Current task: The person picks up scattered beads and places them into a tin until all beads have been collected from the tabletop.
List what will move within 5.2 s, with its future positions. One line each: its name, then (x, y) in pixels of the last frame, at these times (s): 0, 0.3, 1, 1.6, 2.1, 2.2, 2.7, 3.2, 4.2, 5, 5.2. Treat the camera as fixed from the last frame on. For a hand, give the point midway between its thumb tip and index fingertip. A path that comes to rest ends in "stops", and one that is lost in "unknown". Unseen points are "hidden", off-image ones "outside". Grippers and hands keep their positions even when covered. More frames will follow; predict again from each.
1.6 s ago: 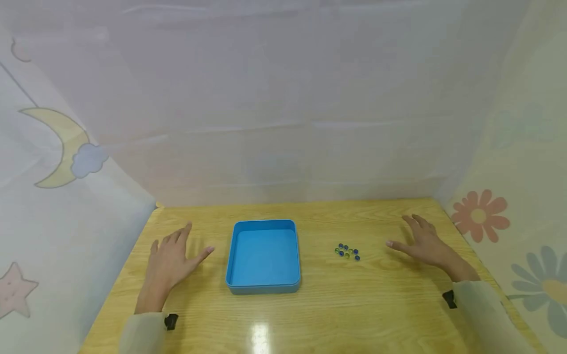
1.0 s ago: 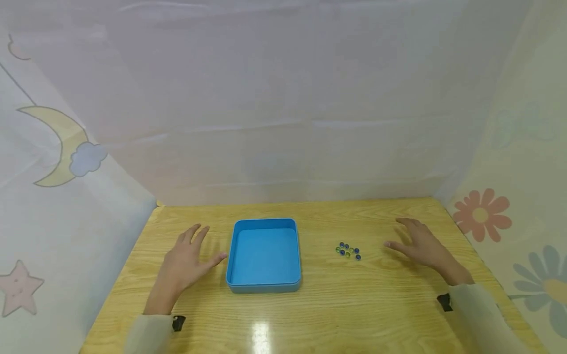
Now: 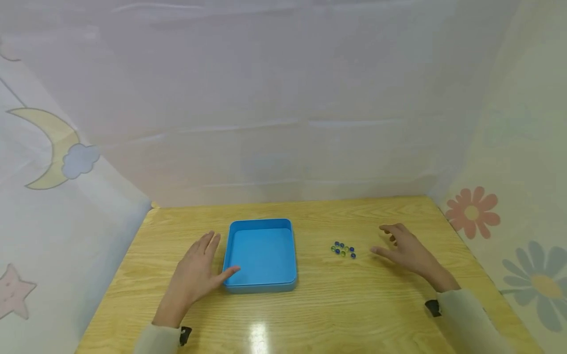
blue glass bead: (353, 256) (353, 256) (353, 256) (353, 256) (353, 256) (353, 256) (353, 254) (353, 254) (354, 257) (347, 249) (344, 244)
left hand: (233, 251) (237, 254) (241, 258) (241, 261) unknown
right hand: (382, 239) (378, 245) (369, 253) (362, 260) (359, 259) (359, 259) (358, 259) (357, 259) (361, 263) (353, 252) (349, 248)

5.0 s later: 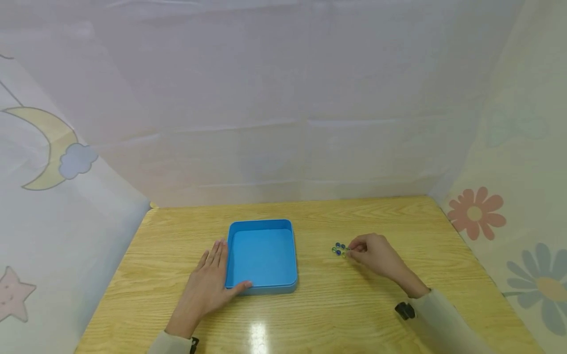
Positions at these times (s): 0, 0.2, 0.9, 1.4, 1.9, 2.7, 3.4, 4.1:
blue glass bead: (348, 250) (345, 245) (324, 239) (308, 235) (288, 233) (257, 232) (247, 236) (240, 246)
right hand: (354, 254) (350, 249) (330, 245) (313, 240) (292, 238) (263, 236) (253, 239) (246, 246)

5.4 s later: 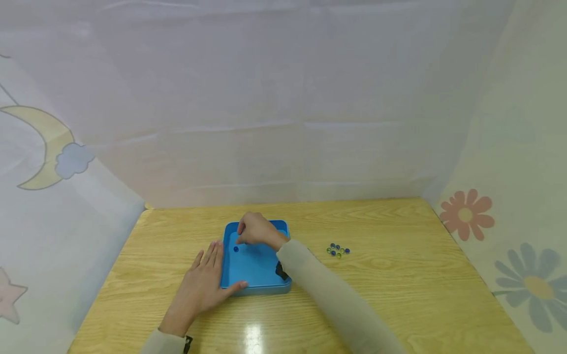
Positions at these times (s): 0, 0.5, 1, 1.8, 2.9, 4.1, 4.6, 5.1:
right hand: (241, 242) (243, 236) (249, 230) (277, 224) (331, 234) (357, 248) (358, 255) (356, 255)

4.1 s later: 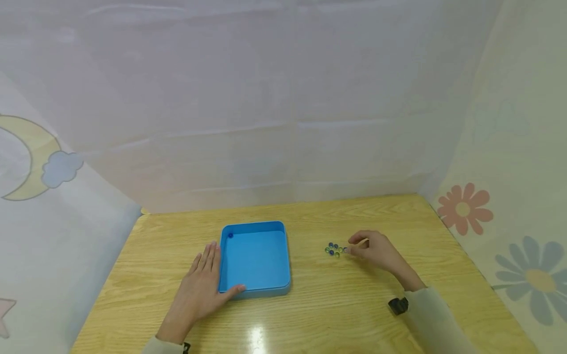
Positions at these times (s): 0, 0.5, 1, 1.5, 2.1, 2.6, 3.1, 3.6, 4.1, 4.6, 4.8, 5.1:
blue glass bead: (345, 250) (345, 250) (345, 250) (345, 250) (345, 250) (345, 249) (346, 248) (348, 246) (344, 243) (337, 241) (335, 239) (329, 238)
right hand: (354, 247) (356, 255) (354, 254) (353, 252) (351, 252) (351, 252) (351, 253) (354, 250) (350, 246) (343, 244) (340, 243) (335, 241)

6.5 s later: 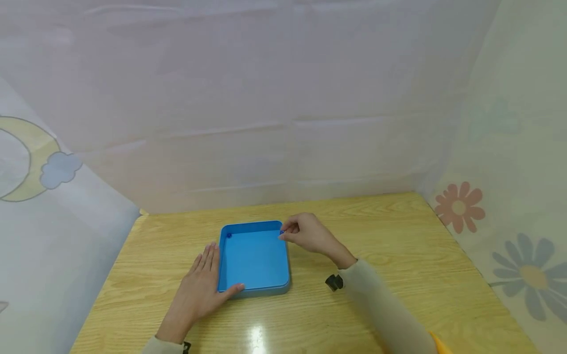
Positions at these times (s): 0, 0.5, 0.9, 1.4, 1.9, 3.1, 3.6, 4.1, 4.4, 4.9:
blue glass bead: (282, 232) (262, 237) (246, 243) (243, 250) (248, 258) (263, 233) stops
right hand: (285, 238) (265, 243) (250, 248) (246, 255) (252, 263) (253, 261) (259, 248) (280, 237) (300, 232) (328, 231)

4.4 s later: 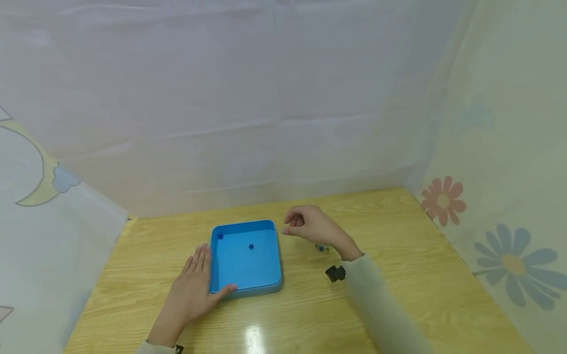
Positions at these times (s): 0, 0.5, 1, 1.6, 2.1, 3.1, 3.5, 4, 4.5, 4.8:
right hand: (289, 230) (316, 229) (333, 234) (340, 237) (339, 241) (338, 244) (337, 246) stops

